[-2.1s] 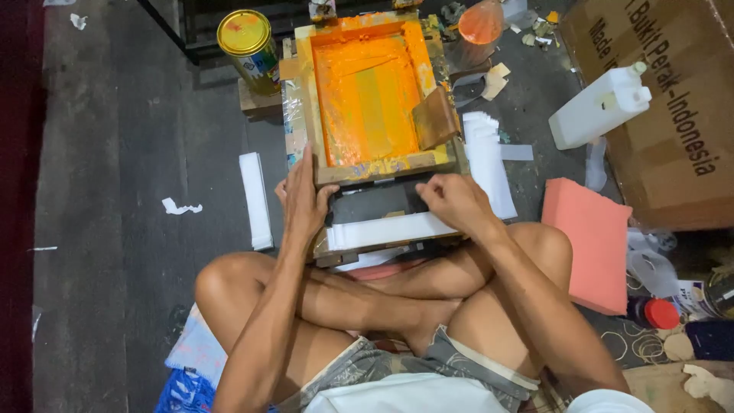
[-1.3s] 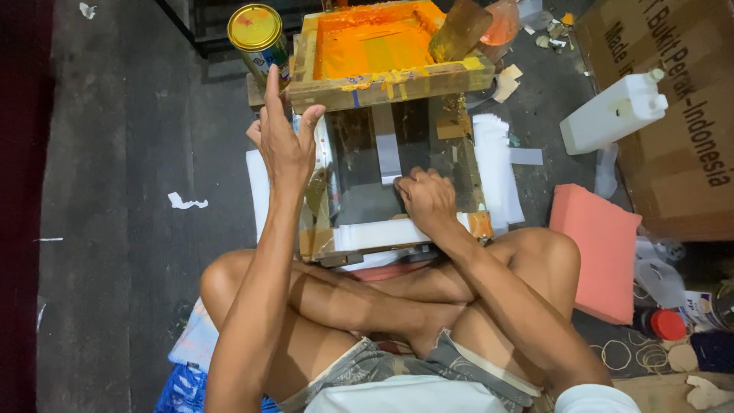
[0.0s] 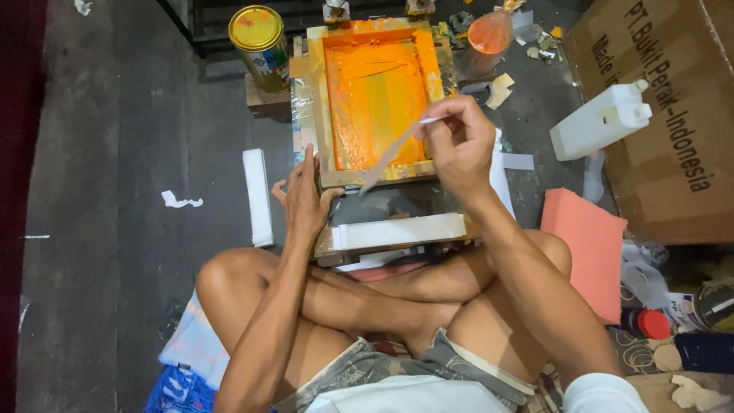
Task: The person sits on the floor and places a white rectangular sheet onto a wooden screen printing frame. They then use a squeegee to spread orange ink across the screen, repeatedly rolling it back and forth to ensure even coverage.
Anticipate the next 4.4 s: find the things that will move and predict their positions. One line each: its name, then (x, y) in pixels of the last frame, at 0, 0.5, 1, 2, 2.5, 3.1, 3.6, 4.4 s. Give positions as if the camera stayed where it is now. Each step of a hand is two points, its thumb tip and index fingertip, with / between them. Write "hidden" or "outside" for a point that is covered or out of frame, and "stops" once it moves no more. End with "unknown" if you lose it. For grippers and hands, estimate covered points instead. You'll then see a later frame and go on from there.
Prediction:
translucent white strip: (393, 151) (242, 151) (256, 188) (264, 191) stops
left hand: (342, 192)/(309, 147) (232, 141)/(243, 146) (243, 183)/(250, 186) (255, 205)/(257, 206) (255, 201)/(256, 206) (338, 203)/(340, 194) (369, 232)/(370, 219) (393, 218)/(397, 218)
right hand: (432, 117)/(429, 119) (261, 171)/(248, 169) (258, 180)/(259, 172) (277, 217)/(278, 210) (273, 212)/(273, 204) (379, 191)/(368, 185) (433, 223)/(431, 211) (404, 226)/(401, 201)

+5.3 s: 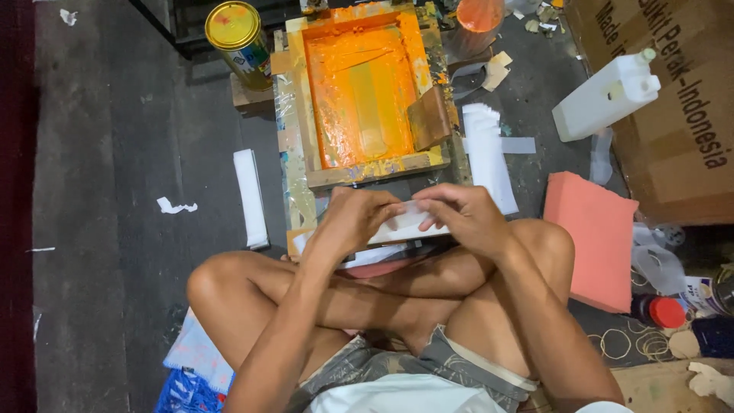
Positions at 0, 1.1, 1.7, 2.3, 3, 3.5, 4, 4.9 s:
translucent white strip: (407, 216) (395, 206) (389, 210) (401, 211) (400, 204) (399, 190) (424, 208) (382, 214)
left hand: (401, 208)/(408, 211) (344, 227)/(353, 230) (346, 231)/(354, 233) (400, 212)/(403, 209) (337, 215)/(343, 212) (325, 192)/(335, 189) (347, 201)/(358, 196) (347, 203)/(348, 182)
right hand: (422, 204)/(412, 198) (437, 175)/(416, 191) (449, 172)/(437, 184) (410, 198)/(404, 177) (468, 175)/(469, 172) (478, 171)/(480, 165) (388, 203)/(375, 189) (422, 201)/(412, 196)

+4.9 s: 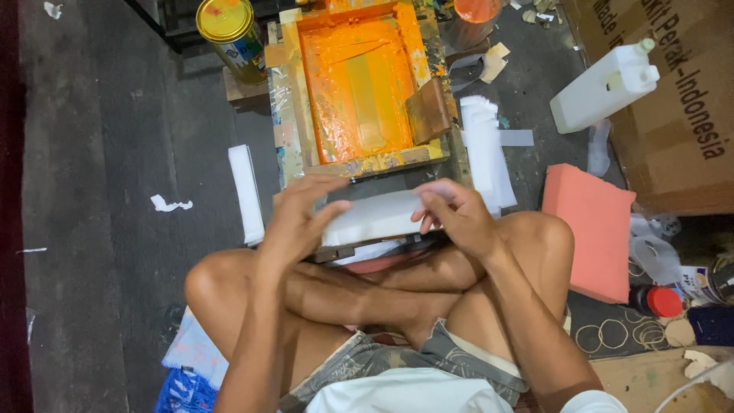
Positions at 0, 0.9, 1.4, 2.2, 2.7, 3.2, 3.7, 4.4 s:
wooden screen printing frame with orange ink: (360, 85) (360, 85) (362, 88) (357, 42) (354, 32) (353, 30) (354, 30) (357, 44)
translucent white strip: (384, 209) (406, 195) (410, 227) (373, 150) (373, 137) stops
left hand: (350, 198)/(350, 177) (349, 187)/(342, 173) (319, 185)/(307, 167) (282, 111)/(268, 90) (273, 90)/(263, 73) (277, 90)/(267, 74) (277, 91)/(267, 74) (285, 111)/(272, 93)
right hand: (425, 195)/(414, 190) (419, 201)/(416, 192) (420, 222)/(413, 219) (380, 190)/(377, 186) (380, 193)/(377, 188) (378, 187)/(375, 184) (380, 179)/(377, 177) (380, 192)/(376, 190)

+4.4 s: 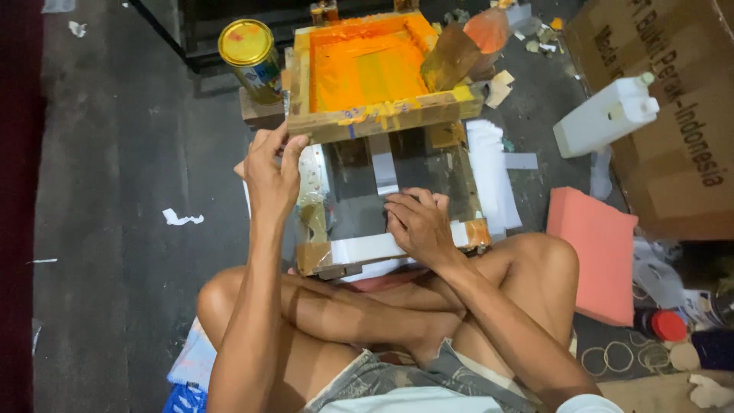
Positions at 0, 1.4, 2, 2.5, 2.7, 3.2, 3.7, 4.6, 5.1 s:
wooden screen printing frame with orange ink: (374, 75) (374, 110) stops
stack of white strips: (390, 245) (390, 245) (392, 243) (398, 245) (398, 245) (396, 232) stops
left hand: (304, 136)/(292, 118) (330, 200)/(316, 182) (342, 213)/(327, 197) (363, 268)/(364, 240) (360, 266)/(366, 239) (359, 242)/(358, 241) (366, 246)/(361, 223) (379, 251)/(365, 220) (369, 252)/(356, 216)
right hand: (390, 212)/(386, 211) (395, 225)/(392, 221) (423, 231)/(415, 218) (436, 251)/(426, 230) (438, 251)/(428, 230) (431, 243)/(429, 228) (442, 226)/(436, 217) (446, 229)/(437, 223) (445, 237)/(434, 215)

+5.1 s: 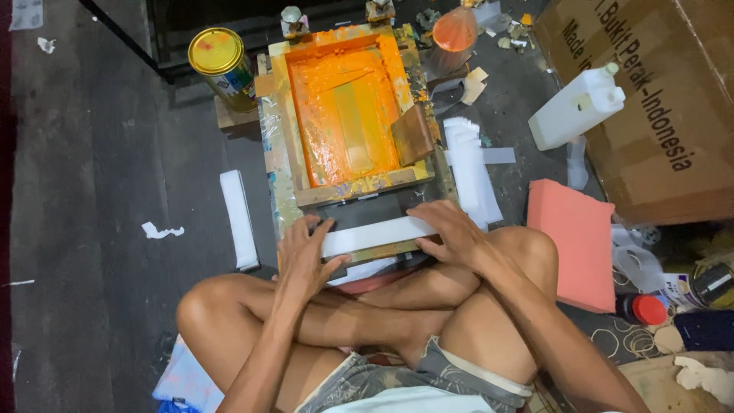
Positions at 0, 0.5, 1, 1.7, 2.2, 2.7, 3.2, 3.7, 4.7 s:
wooden squeegee: (412, 135) (412, 135) (411, 134) (343, 94) (357, 160) (361, 156) (347, 129) (342, 93) (356, 159)
left hand: (346, 256)/(332, 220) (331, 255)/(323, 227) (313, 178)/(310, 169) (299, 122)/(303, 113) (303, 125)/(297, 107) (315, 156)/(320, 142) (331, 142)/(326, 135) (318, 104)/(320, 92) (340, 175)/(330, 161)
right hand: (421, 236)/(409, 215) (423, 238)/(413, 211) (418, 145)/(440, 129) (346, 96)/(340, 89) (366, 161)/(359, 156) (376, 162)/(375, 138) (363, 131)/(362, 119) (362, 89)/(356, 82) (374, 167)/(371, 138)

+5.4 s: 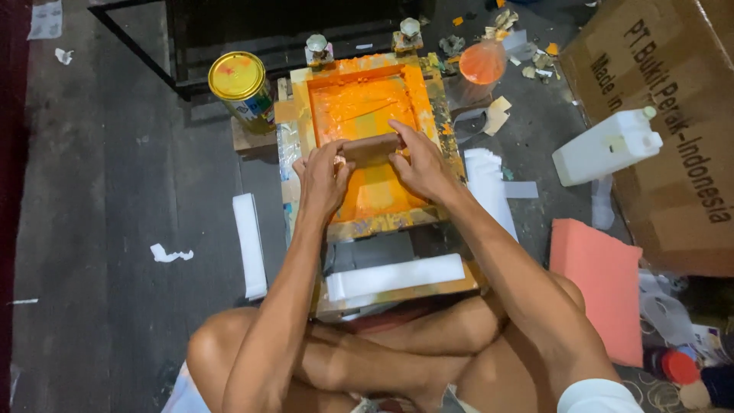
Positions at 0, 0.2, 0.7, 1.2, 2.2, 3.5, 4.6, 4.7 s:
wooden squeegee: (370, 148) (365, 130) (374, 178) (382, 204) (383, 204) (375, 177) stops
left hand: (349, 166)/(347, 142) (339, 140)/(344, 126) (345, 186)/(350, 171) (358, 218)/(356, 205) (361, 219)/(354, 211) (348, 184)/(351, 173) (357, 207)/(345, 170) (354, 199)/(344, 164)
right hand: (394, 156)/(389, 124) (389, 129)/(376, 121) (394, 178)/(390, 172) (405, 214)/(399, 192) (406, 214)/(401, 191) (396, 175)/(391, 165) (399, 199)/(401, 159) (397, 194)/(396, 154)

